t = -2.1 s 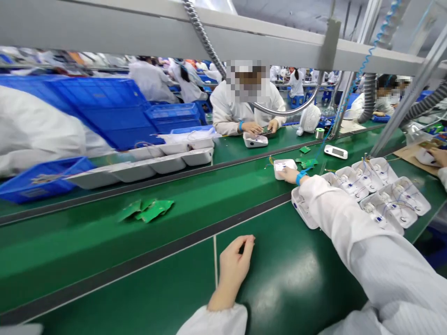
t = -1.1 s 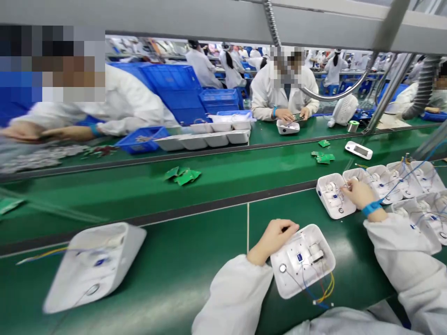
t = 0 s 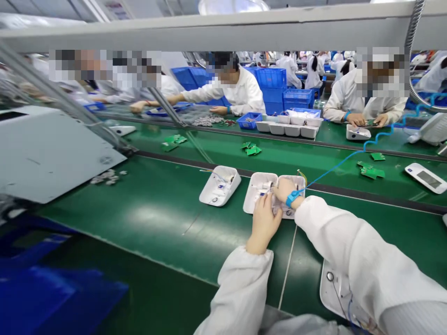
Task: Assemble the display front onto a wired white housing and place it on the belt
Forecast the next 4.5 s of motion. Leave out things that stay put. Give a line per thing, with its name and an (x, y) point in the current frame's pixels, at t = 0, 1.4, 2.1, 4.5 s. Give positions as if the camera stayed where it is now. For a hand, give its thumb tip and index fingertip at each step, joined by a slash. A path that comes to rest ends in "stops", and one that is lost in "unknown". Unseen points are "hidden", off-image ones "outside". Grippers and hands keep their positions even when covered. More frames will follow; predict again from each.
white wired housing: (261, 193) (246, 189) stops
white wired housing: (291, 195) (273, 191) stops
white display front with circuit board: (426, 178) (405, 164) (351, 224) (341, 243)
left hand: (278, 207)/(274, 193) (333, 238)/(338, 234) (323, 231)/(342, 227) (344, 276)/(345, 250)
right hand: (269, 191)/(271, 186) (410, 174)/(412, 177) (383, 280)/(382, 272) (350, 252)/(351, 259)

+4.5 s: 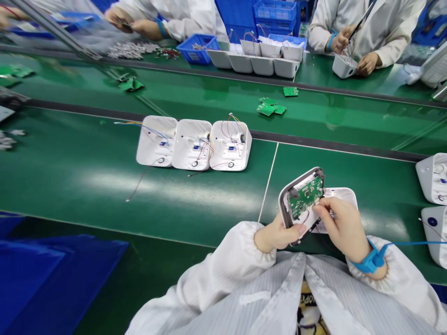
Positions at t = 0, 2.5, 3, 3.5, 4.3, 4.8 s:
white display front with circuit board: (302, 202) hidden (304, 197) (305, 196) (305, 195) (313, 205)
right hand: (316, 207)/(317, 212) (303, 215)/(302, 220) (309, 213)/(303, 219) (313, 212)/(307, 215) (310, 211)/(306, 215) (313, 210)/(298, 208)

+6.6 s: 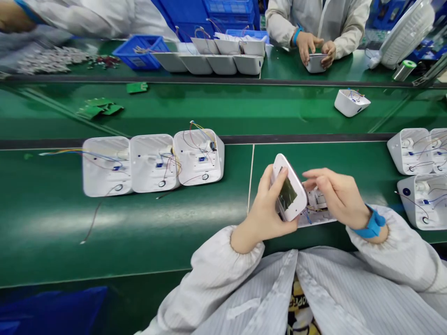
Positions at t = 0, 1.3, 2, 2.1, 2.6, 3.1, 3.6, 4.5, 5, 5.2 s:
white wired housing: (316, 205) (316, 205) (316, 205) (316, 205) (316, 205) (316, 205) (316, 205) (319, 216) (318, 208) (314, 196)
white display front with circuit board: (288, 189) (292, 184) (294, 185) (294, 184) (295, 185) (297, 186) (304, 191) (319, 210) (318, 204) (313, 190)
left hand: (302, 217)/(288, 168) (284, 202)/(298, 175) (288, 203)/(302, 177) (287, 203)/(302, 177) unknown
right hand: (310, 180)/(300, 175) (306, 184)/(305, 191) (307, 184)/(304, 190) (307, 184)/(305, 190) (305, 184)/(306, 190) (303, 198)/(306, 203) (304, 202)/(304, 206) (339, 178)/(333, 186) (338, 191)/(327, 191) (323, 202)/(325, 183)

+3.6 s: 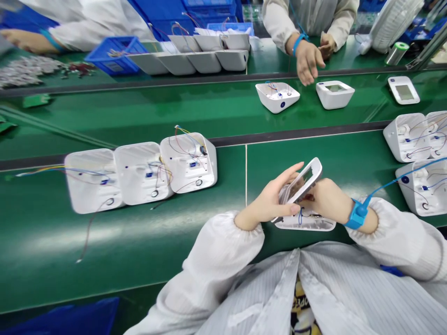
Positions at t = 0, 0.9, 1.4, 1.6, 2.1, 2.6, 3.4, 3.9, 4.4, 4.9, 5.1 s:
white wired housing: (307, 214) (318, 213) (316, 204) (311, 192) (296, 196) (313, 190) (306, 194) (301, 183) (307, 194) (305, 188) (308, 192)
white display front with circuit board: (299, 189) (319, 206) (317, 198) (311, 186) (296, 189) (312, 184) (303, 191) (290, 179) (300, 191) (298, 184) (301, 187)
left hand: (301, 212)/(304, 164) (308, 235)/(323, 197) (316, 226)/(310, 181) (321, 214)/(297, 176) (297, 155)/(296, 138) (301, 164)/(293, 154) (322, 216)/(310, 168) (325, 215)/(312, 170) (319, 209)/(311, 169) (316, 209)/(309, 163) (316, 210)/(310, 168)
right hand: (302, 200)/(302, 203) (335, 172)/(330, 180) (336, 185)/(325, 186) (321, 197)/(322, 178) (311, 194)/(307, 173) (319, 158)/(317, 163) (304, 200)/(295, 169) (300, 210)/(288, 182) (293, 190)/(284, 159) (305, 158)/(304, 144) (322, 173)/(318, 158)

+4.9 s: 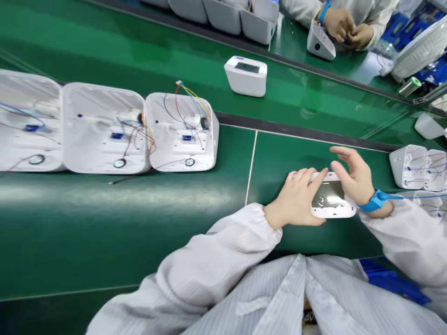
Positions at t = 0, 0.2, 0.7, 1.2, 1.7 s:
white wired housing: (332, 200) (336, 206) (340, 172) (322, 106) (316, 101)
white display front with circuit board: (332, 195) (337, 201) (342, 165) (324, 96) (318, 91)
left hand: (324, 221)/(328, 172) (326, 222)/(331, 178) (314, 188)/(304, 152) (307, 186)/(307, 169) (307, 167)/(308, 157)
right hand: (330, 167)/(329, 152) (342, 186)/(336, 169) (352, 167)/(356, 152) (336, 111)/(335, 113) (309, 154)/(311, 159)

